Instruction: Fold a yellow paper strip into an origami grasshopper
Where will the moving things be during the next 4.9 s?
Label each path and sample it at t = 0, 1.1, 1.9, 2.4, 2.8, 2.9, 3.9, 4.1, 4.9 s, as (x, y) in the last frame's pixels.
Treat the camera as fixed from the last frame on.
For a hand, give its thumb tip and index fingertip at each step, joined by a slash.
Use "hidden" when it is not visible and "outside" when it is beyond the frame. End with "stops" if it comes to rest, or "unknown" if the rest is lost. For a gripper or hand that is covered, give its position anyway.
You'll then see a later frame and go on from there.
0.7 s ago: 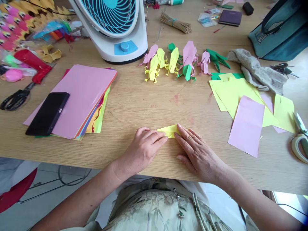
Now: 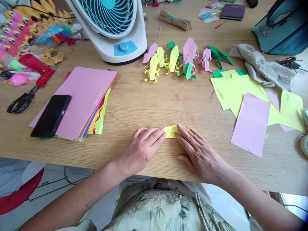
folded yellow origami paper: (170, 132) (171, 131) (170, 131) (171, 132) (173, 130) (174, 132) (180, 132) (180, 135) (180, 106)
left hand: (159, 146)/(167, 136) (163, 147)/(171, 139) (158, 149)/(166, 137) (161, 153)/(163, 133) (171, 157)/(173, 136) (172, 159)/(173, 136) (172, 158)/(176, 139) (172, 152)/(175, 140) (193, 116)/(183, 107)
right hand: (179, 157)/(174, 136) (179, 157)/(174, 135) (179, 156)/(174, 136) (179, 156)/(175, 136) (179, 156)/(175, 136) (181, 156)/(177, 133) (185, 137)/(186, 128) (184, 139)/(183, 135) (187, 109)/(186, 113)

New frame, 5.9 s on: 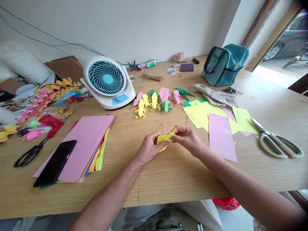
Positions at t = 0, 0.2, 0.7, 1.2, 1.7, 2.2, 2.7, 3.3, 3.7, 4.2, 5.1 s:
folded yellow origami paper: (165, 139) (165, 140) (165, 143) (163, 139) (166, 144) (161, 140) (160, 143) (160, 145) (158, 143) (160, 144) (166, 139)
left hand: (171, 142)/(163, 143) (172, 143)/(163, 144) (173, 146)/(163, 146) (171, 141)/(166, 141) (173, 146)/(164, 147) (167, 139)/(166, 137) (167, 140)/(163, 144) (167, 139)/(163, 141) (162, 135)/(158, 139) (166, 139)/(163, 139) (164, 136)/(163, 139)
right hand: (168, 137)/(173, 138) (168, 136)/(173, 140) (171, 130)/(173, 138) (166, 142)/(169, 140) (175, 125)/(176, 132) (163, 144)/(167, 146) (162, 147)/(167, 148) (161, 146)/(168, 148) (162, 148)/(169, 150) (161, 145)/(168, 145) (166, 136)/(168, 140)

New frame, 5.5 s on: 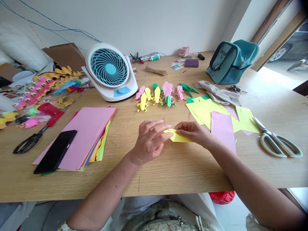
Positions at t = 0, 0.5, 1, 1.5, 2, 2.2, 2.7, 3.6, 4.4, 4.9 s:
folded yellow origami paper: (176, 136) (179, 142) (176, 153) (171, 153) (171, 152) (172, 152) (175, 151) (171, 151) stops
left hand: (159, 138)/(173, 135) (172, 143)/(174, 144) (171, 156)/(172, 156) (162, 153)/(170, 154) (167, 152)/(172, 152) (169, 152)/(171, 150) (170, 152)/(171, 150) (165, 150)/(172, 151) (164, 153)/(165, 156) (162, 153)/(164, 154)
right hand: (175, 132)/(175, 133) (173, 138)/(175, 137) (183, 158)/(177, 155) (176, 161)/(172, 158) (177, 162)/(172, 160) (177, 162)/(171, 160) (177, 162)/(173, 161) (177, 157)/(174, 161) (176, 156)/(174, 159) (176, 155)/(174, 158)

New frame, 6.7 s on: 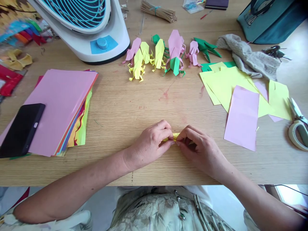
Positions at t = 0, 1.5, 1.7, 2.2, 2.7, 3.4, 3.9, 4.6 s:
folded yellow origami paper: (176, 137) (178, 138) (178, 138) (181, 138) (183, 139) (183, 139) (183, 139) (172, 139)
left hand: (171, 141)/(172, 143) (171, 138)/(171, 142) (171, 138)/(171, 143) (172, 139)/(174, 139) (172, 139)/(175, 140) (172, 140)/(176, 138) (172, 139)/(177, 140) (169, 140)/(172, 139)
right hand: (181, 142)/(180, 145) (183, 143)/(183, 146) (183, 143)/(184, 146) (187, 155)/(177, 150) (190, 157)/(185, 150) (182, 160)/(180, 145) (196, 161)/(190, 153) (178, 141)/(169, 140)

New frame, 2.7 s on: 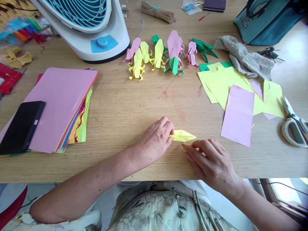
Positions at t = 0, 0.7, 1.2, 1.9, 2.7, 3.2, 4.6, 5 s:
folded yellow origami paper: (181, 135) (181, 135) (181, 135) (170, 136) stops
left hand: (171, 136)/(173, 136) (170, 137)/(174, 135) (171, 136)/(176, 136) (168, 137)/(171, 135) (168, 135)/(171, 134) (165, 137)/(170, 135) (165, 137)/(163, 137) (166, 136)/(163, 137)
right hand: (188, 153)/(183, 146) (180, 156)/(178, 141) (194, 156)/(188, 149) (176, 137)/(168, 136) (185, 147)/(169, 139) stops

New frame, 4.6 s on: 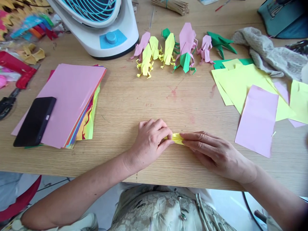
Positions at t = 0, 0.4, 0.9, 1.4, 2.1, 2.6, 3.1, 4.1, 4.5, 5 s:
left hand: (172, 139)/(171, 139) (173, 138)/(170, 139) (172, 140)/(171, 140) (174, 139)/(173, 141) (173, 138)/(172, 139) (171, 137)/(169, 139) (170, 137)/(167, 139) (163, 136)/(172, 131) (170, 155)/(176, 141) (170, 156)/(175, 141)

